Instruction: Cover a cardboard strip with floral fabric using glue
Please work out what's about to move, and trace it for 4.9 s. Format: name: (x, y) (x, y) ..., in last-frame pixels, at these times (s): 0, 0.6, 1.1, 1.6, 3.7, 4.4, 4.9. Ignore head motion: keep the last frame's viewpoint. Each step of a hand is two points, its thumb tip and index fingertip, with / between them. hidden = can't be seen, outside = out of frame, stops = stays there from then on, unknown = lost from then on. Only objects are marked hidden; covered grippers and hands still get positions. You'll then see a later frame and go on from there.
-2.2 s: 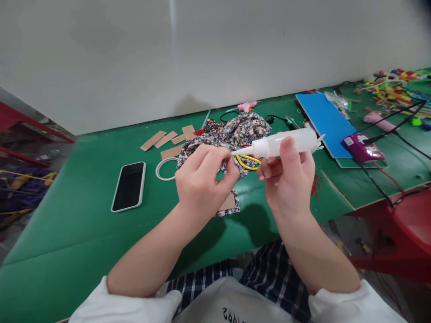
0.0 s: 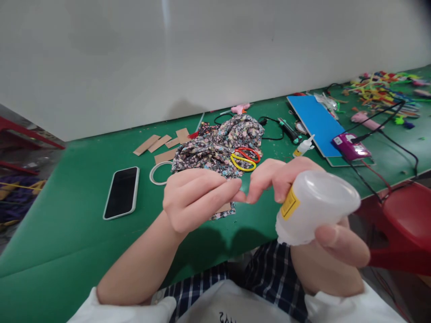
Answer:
large white glue bottle with yellow label: (314, 206) (302, 205) (318, 204) (311, 207) hidden hidden hidden
left hand: (238, 193)/(242, 188) (249, 209)/(242, 195) (244, 204)/(239, 196) (247, 207)/(243, 199) (273, 177)/(271, 178) (366, 209)/(370, 212) (313, 174)/(325, 170)

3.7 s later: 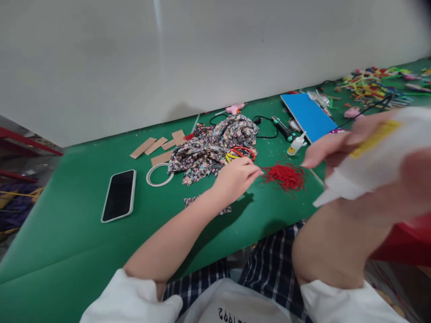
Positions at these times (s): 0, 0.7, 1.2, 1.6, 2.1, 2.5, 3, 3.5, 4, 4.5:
large white glue bottle with yellow label: hidden hidden hidden (339, 127) (332, 126) (339, 127) (353, 125) stops
left hand: (265, 175)/(264, 175) (355, 201)/(360, 204) (299, 169)/(311, 165) (311, 177)/(306, 178) (308, 173)/(322, 185) (308, 175)/(304, 179) (302, 172)/(303, 175) (296, 173)/(299, 179) (298, 175)/(301, 181) (307, 179)/(308, 183)

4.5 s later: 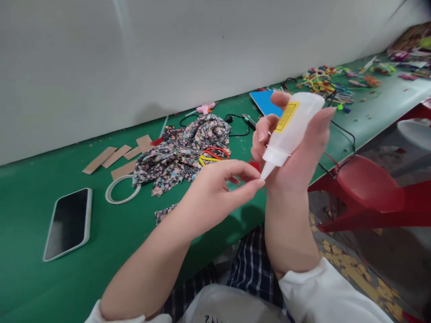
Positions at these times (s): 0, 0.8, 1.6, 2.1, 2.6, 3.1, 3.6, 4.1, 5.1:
large white glue bottle with yellow label: (292, 127) (315, 126) (331, 140) (341, 143) (318, 135) (306, 132) (312, 135) (314, 133) (310, 134)
left hand: (262, 182)/(264, 186) (255, 173)/(258, 176) (244, 167)/(247, 167) (242, 166)/(247, 167) (238, 166)/(244, 167) (242, 164)/(250, 161) (239, 164)/(245, 165) (234, 160)/(239, 162) (237, 161)/(242, 167)
right hand: (329, 100)/(278, 99) (342, 111)/(310, 103) (355, 119)/(337, 126) (351, 123)/(367, 119) (343, 114)/(318, 119) (333, 113)/(305, 114) (331, 111)/(333, 119) (329, 114)/(325, 120) (327, 116)/(316, 122)

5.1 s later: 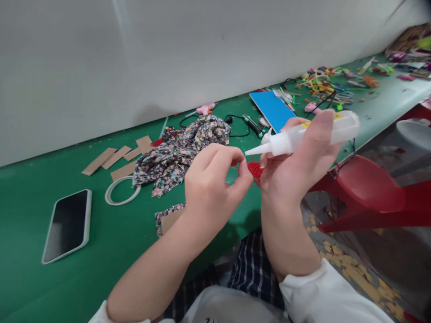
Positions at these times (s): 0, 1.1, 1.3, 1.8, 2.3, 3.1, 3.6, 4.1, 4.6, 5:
large white glue bottle with yellow label: (311, 134) (305, 134) (295, 132) (298, 133) (277, 136) (285, 133) (307, 131) (307, 132) (310, 132) (315, 135)
left hand: (238, 161)/(243, 167) (236, 159)/(243, 165) (239, 159)/(245, 160) (239, 160)/(245, 159) (246, 158)/(252, 155) (244, 160)/(252, 157) (239, 160)/(244, 163) (239, 162)/(245, 164) (245, 159)/(248, 158) (239, 157)/(246, 161)
right hand: (328, 115)/(317, 121) (325, 113)/(309, 121) (320, 109)/(298, 123) (319, 112)/(302, 116) (296, 109)/(280, 123) (307, 108)/(288, 122) (322, 112)/(309, 115) (325, 112)/(308, 114) (329, 115)/(311, 117) (328, 117)/(331, 118)

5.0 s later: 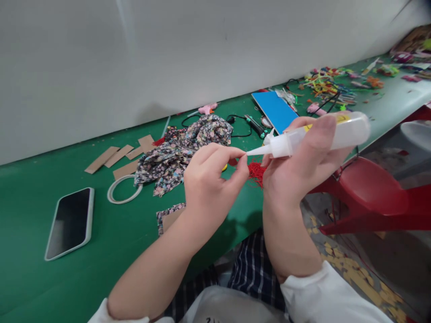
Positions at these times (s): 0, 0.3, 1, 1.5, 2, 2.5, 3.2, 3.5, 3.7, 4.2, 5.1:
large white glue bottle with yellow label: (317, 136) (314, 136) (309, 134) (310, 136) (298, 134) (278, 136) (282, 134) (276, 136) (274, 137) (286, 133) (291, 132)
left hand: (240, 158)/(247, 161) (239, 159)/(247, 162) (247, 159)/(250, 156) (240, 158)/(246, 163) (239, 156)/(243, 161) (245, 158)/(248, 152) (241, 157)/(243, 158) (240, 157)/(244, 160) (243, 157)/(249, 157) (246, 159)/(251, 158) (240, 161)/(252, 160)
right hand: (330, 118)/(333, 119) (329, 121)/(332, 120) (328, 116)/(320, 121) (323, 115)/(326, 122) (318, 113)/(303, 119) (302, 110)/(282, 125) (299, 112)/(282, 123) (297, 111)/(278, 125) (296, 110)/(277, 125) (306, 108)/(288, 122) (316, 106)/(293, 121)

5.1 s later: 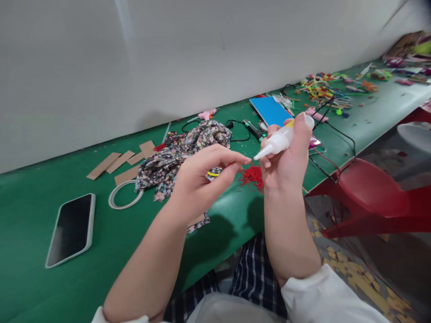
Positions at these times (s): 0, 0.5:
left hand: (238, 165)/(250, 164) (249, 179)/(250, 159)

